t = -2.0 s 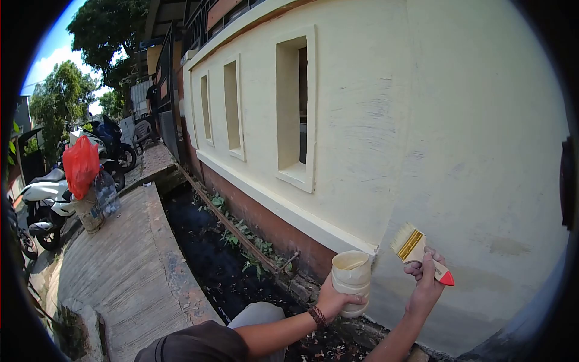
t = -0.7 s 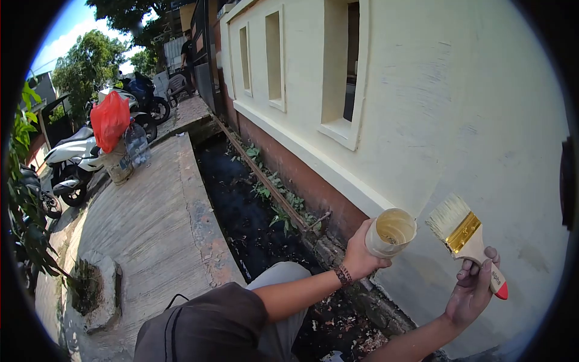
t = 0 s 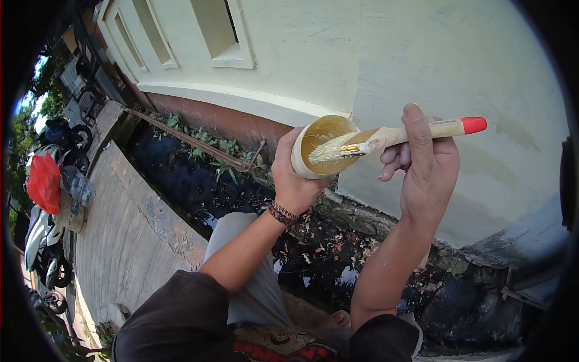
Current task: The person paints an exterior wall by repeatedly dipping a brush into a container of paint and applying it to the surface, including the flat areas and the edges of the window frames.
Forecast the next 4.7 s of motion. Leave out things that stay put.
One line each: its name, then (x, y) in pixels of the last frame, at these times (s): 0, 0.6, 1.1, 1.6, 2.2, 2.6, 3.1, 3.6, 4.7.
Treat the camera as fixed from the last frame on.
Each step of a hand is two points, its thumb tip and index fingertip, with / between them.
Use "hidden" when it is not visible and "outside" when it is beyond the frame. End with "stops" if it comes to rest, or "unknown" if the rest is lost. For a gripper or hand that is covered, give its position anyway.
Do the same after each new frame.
paintbrush with red-tipped wooden handle: (382, 138) (323, 149) (314, 156) (314, 153) (324, 158) (334, 158) (355, 137) (336, 157) (321, 139)
cream plastic paint container: (324, 148) (311, 155) (306, 155) (308, 157) (311, 157) (323, 159) (324, 146) (323, 156) (313, 137)
left hand: (331, 171)/(303, 129) (326, 157)/(285, 125) (319, 151)/(275, 127) (321, 153)/(278, 129) (325, 156)/(281, 127) (331, 163)/(296, 129) (328, 172)/(308, 127) (331, 168)/(305, 124) (321, 165)/(296, 119)
right hand: (413, 102)/(402, 122) (323, 147)/(330, 143) (311, 154)/(323, 152) (312, 155)/(321, 140) (326, 146)/(339, 144) (342, 143)/(355, 148) (370, 131)/(373, 127) (360, 176)/(343, 158) (342, 173)/(329, 150)

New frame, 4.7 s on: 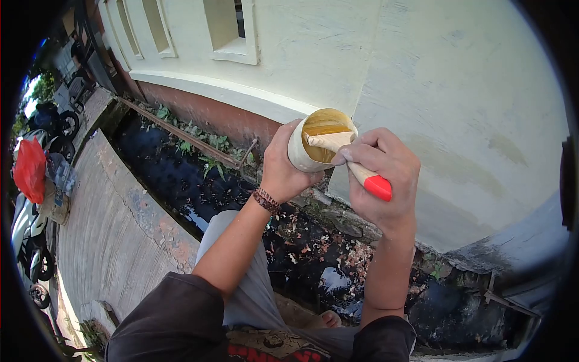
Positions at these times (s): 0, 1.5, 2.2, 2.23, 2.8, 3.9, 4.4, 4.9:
paintbrush with red-tipped wooden handle: (338, 143) (285, 127) (282, 126) (283, 128) (311, 105) hidden hidden hidden
cream plastic paint container: (321, 140) (292, 133) (289, 135) (289, 133) (286, 127) hidden (337, 157) (335, 156)
left hand: (326, 167)/(306, 121) (284, 168)/(282, 120) (281, 160)/(280, 114) (281, 160)/(280, 114) (278, 149)/(272, 108) unknown
right hand: (355, 176)/(346, 154) (306, 156)/(278, 136) (299, 158)/(276, 138) (298, 160)/(276, 141) (323, 131)/(314, 112) unknown

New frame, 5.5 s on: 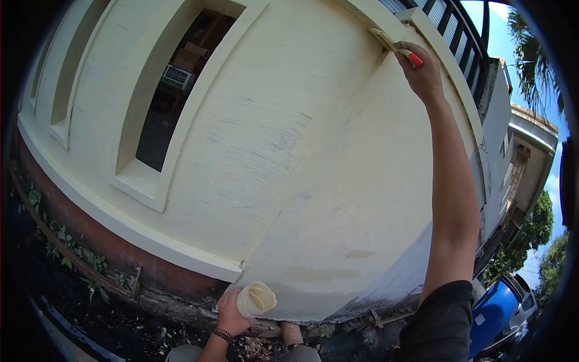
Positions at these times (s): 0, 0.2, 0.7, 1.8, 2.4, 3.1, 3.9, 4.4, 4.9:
paintbrush with red-tipped wooden handle: (394, 46) (387, 38) (389, 42) (396, 50) (398, 49) (405, 53) (424, 72) (407, 62) (385, 43)
right hand: (398, 53)/(397, 42) (394, 47)/(392, 35) (394, 51)/(393, 41) (401, 62)/(399, 52) (407, 63)/(405, 52) (414, 71)/(410, 60) (427, 89)/(425, 79) (409, 75)/(406, 62) (388, 56)/(385, 46)

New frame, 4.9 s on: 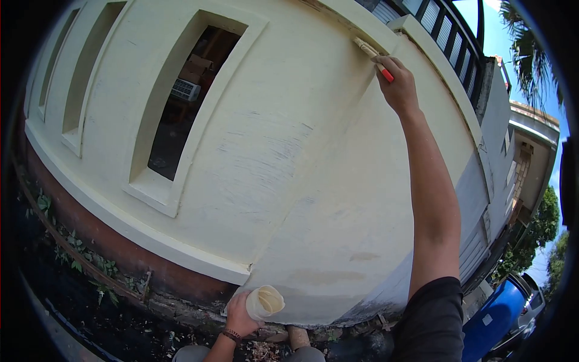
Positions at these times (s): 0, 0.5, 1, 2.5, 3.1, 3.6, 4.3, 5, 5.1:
paintbrush with red-tipped wooden handle: (374, 55) (364, 55) (356, 47) (385, 122) (387, 62) (436, 67) (437, 80) (430, 67) (432, 70)
cream plastic paint container: (264, 303) (264, 303) (259, 305) outside (151, 45) (156, 41) (166, 16) stops
left hand: (263, 320)/(252, 293) (263, 321)/(252, 294) (261, 326)/(248, 296) outside/(226, 11) (114, 48)/(166, 65) (142, 9)/(168, 47) (162, 4)/(187, 46) outside/(178, 32) outside/(174, 28)
right hand: (377, 67)/(374, 58) (363, 66)/(365, 62) (343, 49)/(347, 46) (397, 124)/(397, 132) (390, 62)/(395, 69) (440, 69)/(437, 77) (440, 84)/(436, 91) (431, 66)/(425, 71) (433, 69)/(428, 74)

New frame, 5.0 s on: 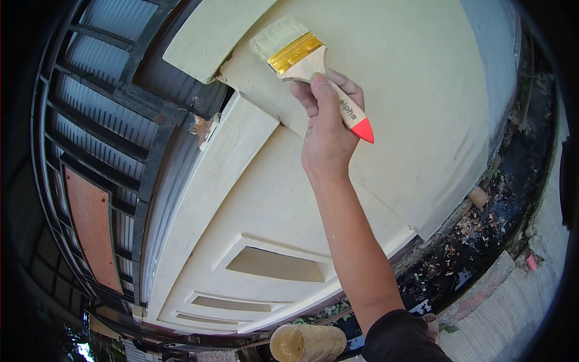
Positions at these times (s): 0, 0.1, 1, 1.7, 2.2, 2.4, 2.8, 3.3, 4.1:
paintbrush with red-tipped wooden handle: (307, 66) (311, 56) (233, 109) (226, 123) (276, 81) (236, 110) (234, 110) (320, 93) (274, 73)
cream plastic paint container: (306, 343) (306, 345) (303, 347) (302, 348) (311, 348) (310, 348) (315, 349) (317, 353) (326, 349)
left hand: (304, 357)/(298, 329) (303, 359)/(297, 331) outside/(306, 339) outside/(311, 340) (331, 361)/(321, 336) (335, 361)/(324, 336) outside/(329, 338) outside/(332, 344) (328, 342)/(327, 325)
right hand: (309, 80)/(312, 77) (315, 66)/(318, 66) (234, 119)/(243, 115) (238, 127)/(249, 122) (281, 100)/(289, 99) (231, 126)/(243, 123) (233, 127)/(251, 122) (329, 104)/(343, 96) (291, 81)/(293, 72)

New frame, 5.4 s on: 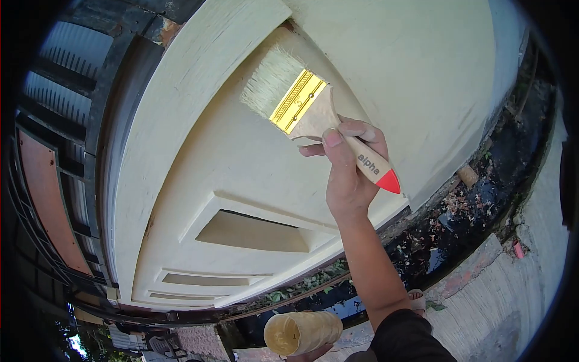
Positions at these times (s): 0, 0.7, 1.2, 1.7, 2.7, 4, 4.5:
paintbrush with red-tipped wooden handle: (317, 116) (327, 71) (306, 127) (318, 81) (324, 94) (417, 254) (386, 128)
cream plastic paint container: (301, 332) (300, 334) (304, 337) (310, 334) (321, 329) (326, 336) (316, 342)
left hand: (293, 327)/(315, 318) (287, 335)/(314, 326) outside/(308, 330) unknown
right hand: (332, 136)/(341, 124) (334, 75)/(339, 70) (326, 162)/(319, 161) (339, 116)/(345, 115) (348, 125)/(354, 126) (423, 265)/(425, 263) (392, 137)/(398, 134)

